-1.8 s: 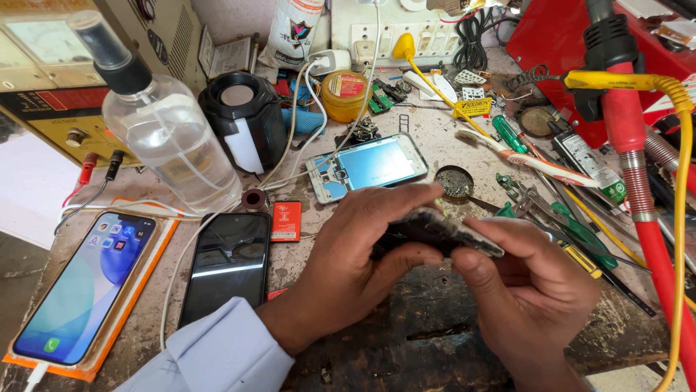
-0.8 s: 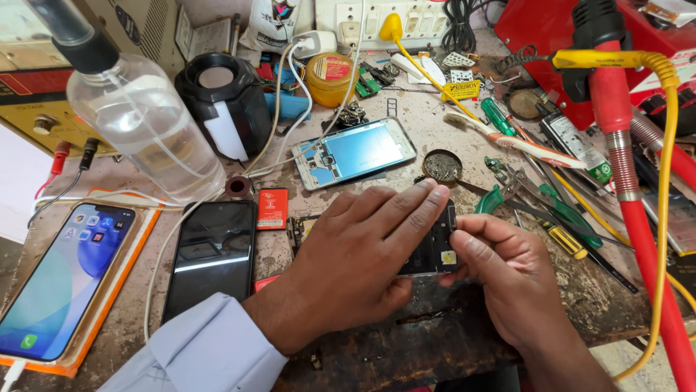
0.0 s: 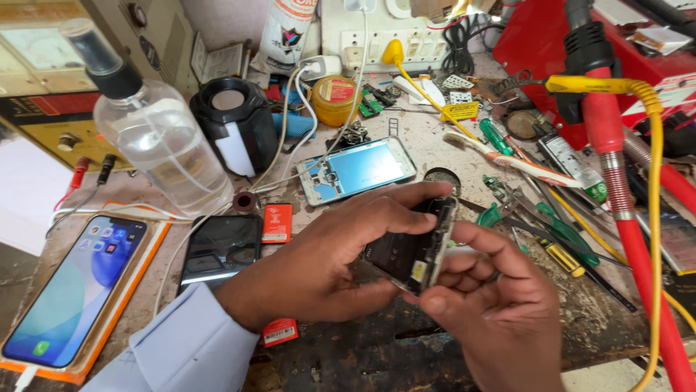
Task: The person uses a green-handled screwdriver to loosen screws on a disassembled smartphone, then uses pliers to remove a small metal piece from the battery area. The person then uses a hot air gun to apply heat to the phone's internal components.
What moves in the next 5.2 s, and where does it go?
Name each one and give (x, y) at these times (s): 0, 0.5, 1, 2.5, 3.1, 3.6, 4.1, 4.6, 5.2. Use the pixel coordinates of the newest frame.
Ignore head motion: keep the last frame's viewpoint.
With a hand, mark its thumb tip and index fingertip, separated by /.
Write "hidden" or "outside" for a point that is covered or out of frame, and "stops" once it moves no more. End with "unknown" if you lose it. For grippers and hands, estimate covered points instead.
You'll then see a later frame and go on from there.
disassembled smartphone with exposed black battery: (408, 246) (420, 247) (421, 241) (428, 254) (419, 245) (420, 247) (420, 247) (417, 243) (407, 223)
left hand: (390, 292)/(423, 226) (405, 265)/(432, 232) (403, 264)/(436, 245) (392, 259)/(390, 246) (387, 266)/(393, 256) (396, 264)/(395, 256) (391, 265)/(395, 256) (386, 263)/(393, 255) (393, 260)/(395, 265)
right hand: (432, 296)/(454, 229) (433, 267)/(463, 248) (447, 276)/(467, 245) (451, 274)/(467, 247) (426, 295)/(449, 257) (427, 287)/(448, 260) (427, 289)/(445, 262) (431, 286)/(462, 239) (450, 279)/(481, 226)

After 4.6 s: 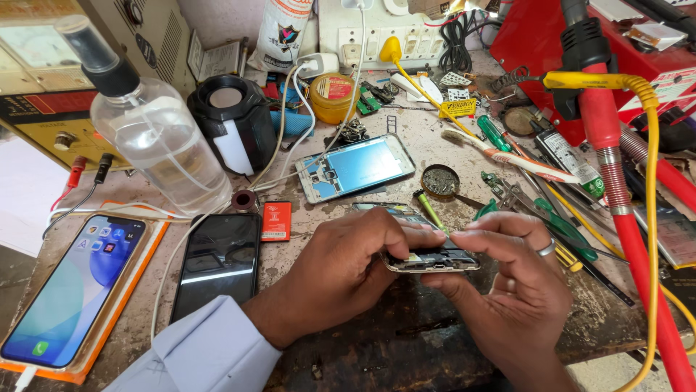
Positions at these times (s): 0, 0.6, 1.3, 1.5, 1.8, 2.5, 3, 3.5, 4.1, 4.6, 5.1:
disassembled smartphone with exposed black battery: (419, 240) (408, 219) (425, 161) (390, 171) (371, 159) (371, 170) (352, 160) (330, 160) (366, 147) (369, 163) (373, 153)
green-handled pliers: (519, 204) (519, 204) (519, 204) (519, 204) (519, 204) (503, 184) (518, 223) (443, 233) (442, 271) (496, 290) (460, 290)
left hand: (387, 259)/(394, 251) (394, 256)/(397, 261) (387, 209)/(385, 162) (401, 217)/(420, 208) (400, 219)/(403, 202) (394, 207)/(399, 193) (363, 175)/(380, 166) (348, 175)/(364, 165) (398, 208)/(403, 182) (373, 189)/(406, 187) (398, 213)/(410, 190)
right hand: (432, 283)/(464, 236) (451, 275)/(482, 222) (476, 241)/(468, 196) (445, 236)/(445, 193) (564, 218)/(566, 203) (534, 197)/(547, 180) (557, 263)/(594, 237) (474, 256)/(483, 244) (470, 296)/(441, 219) (486, 344)/(488, 244) (455, 346)/(467, 257)

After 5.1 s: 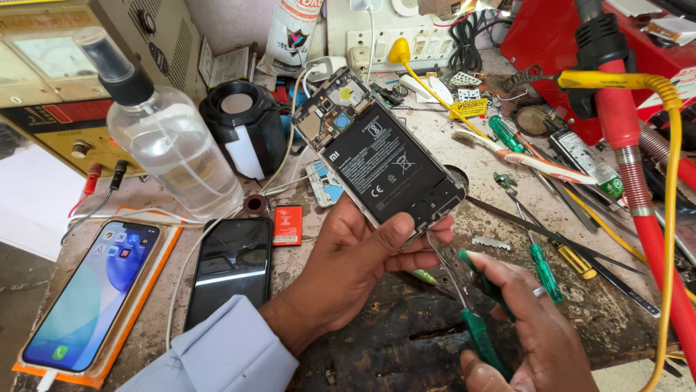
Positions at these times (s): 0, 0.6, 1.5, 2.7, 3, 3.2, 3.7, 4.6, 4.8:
disassembled smartphone with exposed black battery: (377, 156) (361, 148) (353, 146) (343, 149) (334, 148) (333, 148) (336, 147) (343, 148) (343, 149)
green-handled pliers: (470, 292) (463, 283) (461, 280) (456, 272) (455, 274) (455, 273) (457, 272) (464, 272) (468, 274)
right hand: (466, 349)/(476, 258) (464, 339)/(487, 253) (463, 332)/(488, 247) (460, 326)/(483, 236) (455, 329)/(477, 241) (455, 329)/(477, 243) (457, 320)/(477, 250) (456, 324)/(481, 244) (458, 327)/(478, 244)

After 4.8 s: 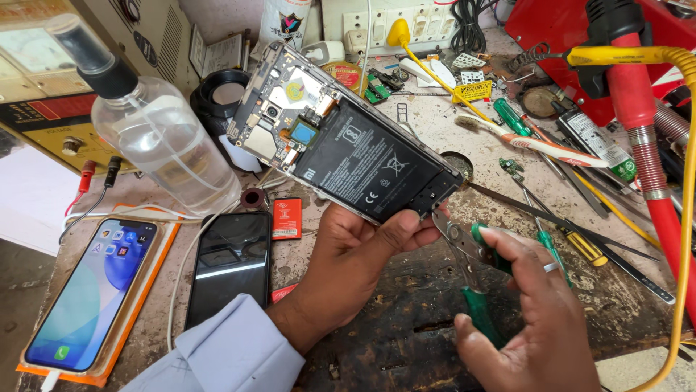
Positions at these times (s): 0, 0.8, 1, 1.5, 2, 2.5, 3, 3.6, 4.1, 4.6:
disassembled smartphone with exposed black battery: (344, 137) (355, 143) (351, 135) (352, 135) (336, 142) (335, 143) (330, 148) (331, 154) (333, 166) (329, 207)
green-handled pliers: (474, 265) (491, 271) (490, 267) (474, 262) (457, 258) (452, 254) (448, 253) (454, 255) (451, 260) (448, 260)
left hand: (411, 217)/(425, 194) (425, 232)/(433, 212) (417, 222)/(429, 203) (411, 214)/(425, 191) (408, 214)/(424, 189) (409, 216)/(423, 191) (411, 216)/(423, 189) (413, 218)/(422, 186) (419, 228)/(428, 196) (419, 234)/(431, 217)
right hand: (465, 318)/(485, 234) (494, 326)/(495, 242) (490, 320)/(496, 247) (463, 307)/(495, 233) (431, 299)/(485, 232) (422, 290)/(476, 230) (417, 286)/(469, 231) (420, 300)/(476, 231) (418, 308)/(469, 239) (411, 307)/(458, 239)

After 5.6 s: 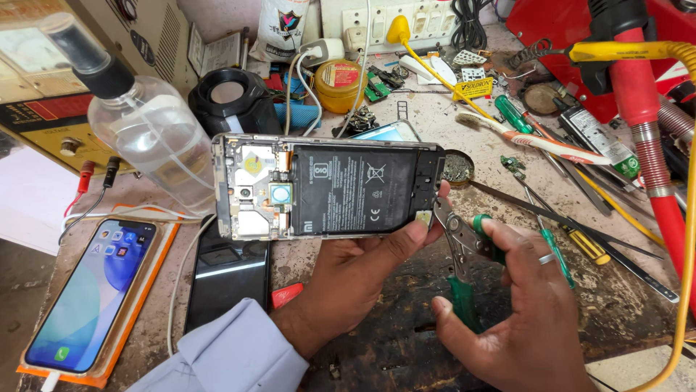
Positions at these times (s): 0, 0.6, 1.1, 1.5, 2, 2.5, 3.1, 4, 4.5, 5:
disassembled smartphone with exposed black battery: (328, 187) (332, 183) (344, 179) (343, 179) (342, 190) (338, 190) (341, 187) (338, 188) (338, 193) (344, 176)
green-handled pliers: (463, 256) (480, 253) (492, 254) (487, 259) (475, 262) (474, 259) (483, 261) (473, 259) (471, 259) (496, 273)
left hand: (415, 228)/(428, 186) (418, 233)/(431, 198) (424, 241)/(440, 209) (421, 238)/(438, 204) (429, 239)/(444, 202) (422, 236)/(438, 200) (423, 236)/(439, 202) (426, 236)/(442, 201) (427, 243)/(444, 221) (419, 234)/(434, 198)
right hand: (440, 305)/(487, 228) (474, 293)/(508, 218) (485, 285)/(516, 221) (468, 296)/(506, 225) (444, 299)/(497, 230) (455, 299)/(500, 227) (463, 301)/(505, 228) (450, 294)/(491, 234) (445, 298)/(495, 232) (465, 306)/(488, 234)

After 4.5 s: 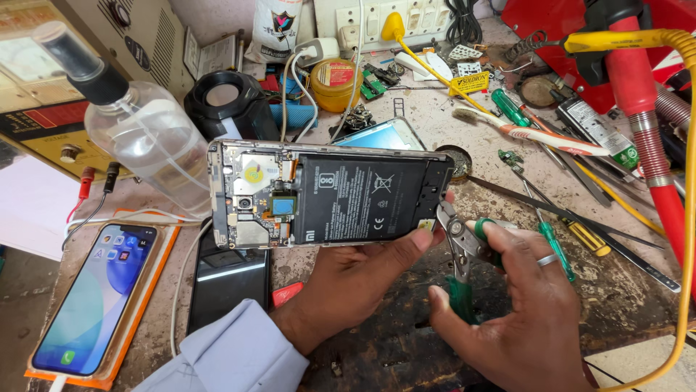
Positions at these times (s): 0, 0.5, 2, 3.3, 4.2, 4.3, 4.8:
disassembled smartphone with exposed black battery: (329, 194) (334, 177) (377, 198) (412, 235) (383, 248) (384, 247) (376, 251)
green-handled pliers: (464, 256) (490, 269) (520, 146) stops
small flat metal bracket: hidden hidden (484, 222) hidden (449, 234) (448, 236) (440, 241)
left hand: (419, 241)/(435, 218) (410, 232)/(425, 196) (412, 207)/(416, 242) (441, 304)/(438, 180) (439, 301)/(416, 213) (445, 297)/(418, 210) (437, 285)/(420, 218)
right hand: (440, 295)/(487, 228) (460, 303)/(482, 230) (492, 229)/(488, 204) (476, 223)/(472, 232) (466, 238)/(455, 226) (462, 239)/(454, 227) (456, 245)/(447, 236)

